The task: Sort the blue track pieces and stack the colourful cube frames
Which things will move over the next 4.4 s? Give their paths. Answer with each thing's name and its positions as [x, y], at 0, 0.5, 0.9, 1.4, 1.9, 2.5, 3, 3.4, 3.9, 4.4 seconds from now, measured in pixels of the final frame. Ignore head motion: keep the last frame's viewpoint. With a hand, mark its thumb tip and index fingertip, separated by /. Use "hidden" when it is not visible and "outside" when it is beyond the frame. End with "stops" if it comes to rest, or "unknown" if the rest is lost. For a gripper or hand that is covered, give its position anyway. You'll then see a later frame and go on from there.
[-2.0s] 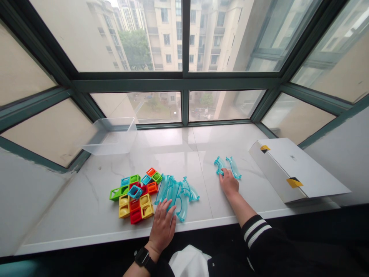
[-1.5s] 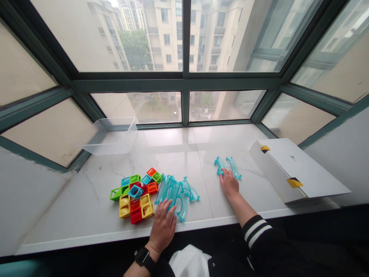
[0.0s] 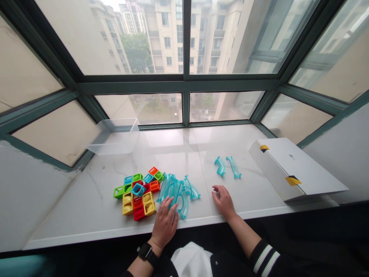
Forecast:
curved translucent blue track piece: [191, 188] [191, 188] [190, 187] [193, 190] [194, 190] [192, 201] [189, 198] [187, 198] [204, 223] [193, 207]
left hand: [175, 213]/[179, 205] [175, 214]/[180, 208] [178, 215]/[180, 209] [177, 214]/[179, 213] [177, 214]/[179, 213] [177, 214]/[179, 207] [189, 215]/[189, 206] [186, 208]/[185, 212] [198, 223]/[195, 229] [190, 211]/[195, 216]
right hand: [214, 192]/[212, 189] [189, 192]/[192, 193] [192, 192]/[194, 197] [195, 192]/[195, 197] [195, 189]/[193, 197] [193, 192]/[194, 201] [191, 197]/[191, 205] [186, 210]/[184, 205] [200, 196]/[199, 199] [202, 197]/[202, 183]

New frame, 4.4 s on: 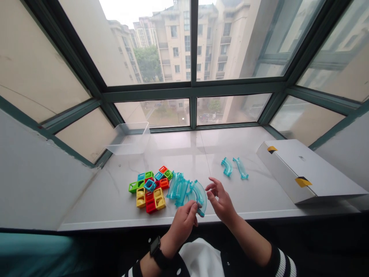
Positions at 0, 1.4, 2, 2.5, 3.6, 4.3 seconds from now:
curved translucent blue track piece: [200, 196] [229, 170] [233, 162] [231, 162] stops
left hand: [197, 203]/[202, 210] [181, 206]/[183, 197] stops
right hand: [209, 192]/[209, 179] [231, 182]/[229, 179] [233, 170]/[231, 169] [231, 171]/[229, 170] stops

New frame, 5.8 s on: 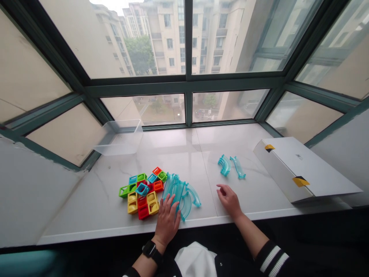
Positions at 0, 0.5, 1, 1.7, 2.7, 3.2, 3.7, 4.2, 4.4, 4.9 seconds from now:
curved translucent blue track piece: [194, 195] [194, 195] [196, 198] [199, 199] [203, 188] [196, 192] [203, 201] [204, 202] [193, 189] [198, 188]
left hand: [177, 211]/[180, 204] [178, 212]/[184, 203] [180, 212]/[184, 203] [180, 212]/[184, 203] [188, 205]/[191, 195] [193, 202]/[194, 206] [198, 208]/[198, 214] [199, 208]/[199, 213] [193, 199]/[195, 202] [197, 201]/[201, 201]
right hand: [219, 190]/[216, 186] [199, 195]/[198, 191] [202, 200]/[198, 195] [208, 200]/[204, 198] [204, 198]/[207, 195] [195, 205]/[198, 204] [203, 195]/[206, 202] [204, 194]/[204, 195] [199, 207]/[199, 188] [203, 207]/[199, 204]

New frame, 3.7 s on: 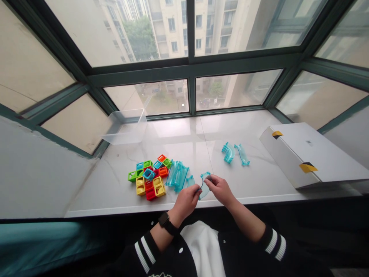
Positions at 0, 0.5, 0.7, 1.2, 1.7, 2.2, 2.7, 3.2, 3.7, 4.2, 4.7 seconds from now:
curved translucent blue track piece: [205, 185] [206, 186] [196, 174] [200, 173] [207, 172] [236, 154] [235, 146] [233, 147] stops
left hand: [201, 191]/[200, 196] [202, 191]/[201, 196] [196, 183]/[198, 186] [200, 184]/[203, 185] [202, 186]/[203, 179] [202, 194]/[205, 187] stops
right hand: [205, 179]/[208, 186] [206, 178]/[206, 180] [201, 190]/[201, 173] [206, 190]/[201, 188] [213, 187]/[208, 184] [237, 168]/[234, 165] [237, 158]/[234, 156] [233, 156]/[230, 155] stops

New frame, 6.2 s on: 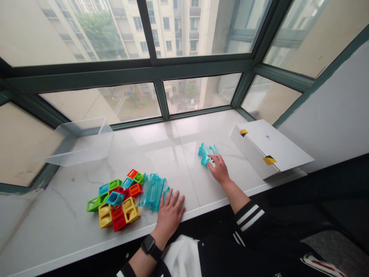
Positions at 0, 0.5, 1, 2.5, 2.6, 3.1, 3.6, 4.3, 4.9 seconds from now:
curved translucent blue track piece: hidden hidden [168, 202] [172, 207] [174, 209] [172, 203] stops
straight translucent blue track piece: [160, 192] [160, 192] [160, 192] [161, 195] [162, 194] [163, 192] [180, 196] [183, 202] [181, 201]
left hand: [183, 206]/[185, 197] [176, 205]/[179, 195] [151, 210]/[153, 198] [158, 206]/[157, 211] [156, 205]/[155, 210] [161, 207]/[160, 211] [172, 212]/[169, 204] [178, 215]/[177, 223] [175, 211]/[176, 221]
right hand: [209, 162]/[207, 156] [199, 189]/[195, 187] [186, 198]/[181, 197] [174, 210]/[170, 205] [176, 207]/[172, 205] [176, 198]/[172, 193] [181, 197]/[180, 199] [185, 189]/[184, 200] [179, 199]/[180, 198]

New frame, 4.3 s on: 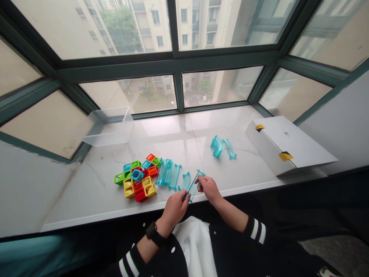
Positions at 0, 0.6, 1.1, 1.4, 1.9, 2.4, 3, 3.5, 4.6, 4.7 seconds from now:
straight translucent blue track piece: [194, 185] [193, 183] [186, 173] [187, 168] [204, 159] [201, 153] stops
left hand: [190, 194]/[188, 201] [188, 191]/[187, 199] [184, 185]/[189, 184] [189, 182]/[192, 182] [175, 185]/[177, 180] [172, 193]/[176, 189] stops
right hand: [198, 174]/[195, 184] [192, 181]/[192, 181] [188, 190]/[193, 169] [191, 188]/[189, 178] [206, 171]/[205, 163] [203, 163]/[203, 157] [206, 163]/[202, 159] stops

